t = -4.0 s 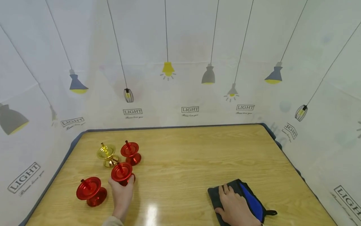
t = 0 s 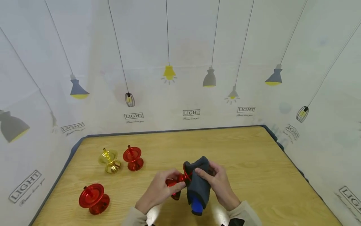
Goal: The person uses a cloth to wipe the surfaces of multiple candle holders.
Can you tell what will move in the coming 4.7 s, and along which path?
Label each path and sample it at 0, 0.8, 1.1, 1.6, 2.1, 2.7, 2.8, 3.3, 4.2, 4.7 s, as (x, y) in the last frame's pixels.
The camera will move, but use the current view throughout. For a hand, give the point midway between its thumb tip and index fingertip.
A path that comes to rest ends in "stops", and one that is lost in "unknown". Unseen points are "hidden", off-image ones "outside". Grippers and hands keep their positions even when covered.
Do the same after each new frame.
red candle holder: (180, 179) (183, 174) (184, 178) (183, 178) (183, 175) (183, 189) (183, 187) (186, 179) stops
dark grey and blue cloth: (198, 185) (200, 180) (202, 183) (203, 182) (201, 181) (200, 189) (200, 188) (203, 184) stops
left hand: (186, 178) (186, 172) (190, 177) (190, 175) (188, 173) (186, 181) (188, 179) (189, 177) (192, 179) (193, 180)

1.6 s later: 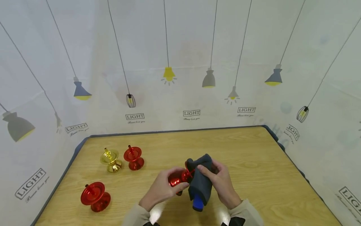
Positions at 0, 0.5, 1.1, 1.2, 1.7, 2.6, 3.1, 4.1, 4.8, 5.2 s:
red candle holder: (182, 177) (181, 174) (181, 188) (181, 186) (184, 179) (185, 179) (185, 180) (184, 179) (185, 190) (184, 180)
dark grey and blue cloth: (201, 181) (199, 181) (198, 188) (198, 187) (201, 184) (203, 183) (203, 185) (201, 184) (203, 187) (202, 184)
right hand: (198, 160) (197, 160) (194, 167) (195, 167) (199, 162) stops

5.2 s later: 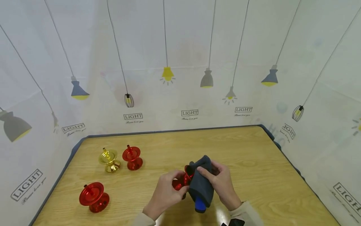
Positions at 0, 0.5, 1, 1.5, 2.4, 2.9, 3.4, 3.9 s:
red candle holder: (184, 179) (184, 194) (182, 176) (180, 177) (182, 181) (185, 178) (186, 180) (187, 176)
dark grey and blue cloth: (201, 183) (203, 189) (201, 176) (196, 180) (196, 179) (196, 174) (197, 178) (197, 172)
left hand: (189, 178) (189, 186) (184, 173) (183, 174) (186, 176) (188, 175) (188, 175) (191, 173)
right hand: (198, 162) (197, 168) (202, 160) (192, 169) (194, 168) stops

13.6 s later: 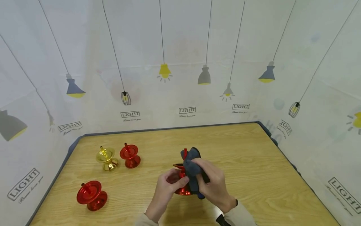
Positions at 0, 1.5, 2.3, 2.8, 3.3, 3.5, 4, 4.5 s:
dark grey and blue cloth: (193, 171) (193, 176) (194, 174) (194, 173) (193, 173) (194, 175) (190, 172) (199, 176)
left hand: (188, 170) (185, 174) (186, 172) (186, 173) (187, 172) (187, 173) (185, 172) (180, 167)
right hand: (193, 163) (192, 162) (194, 162) (193, 161) (192, 161) (194, 161) (189, 164) (202, 162)

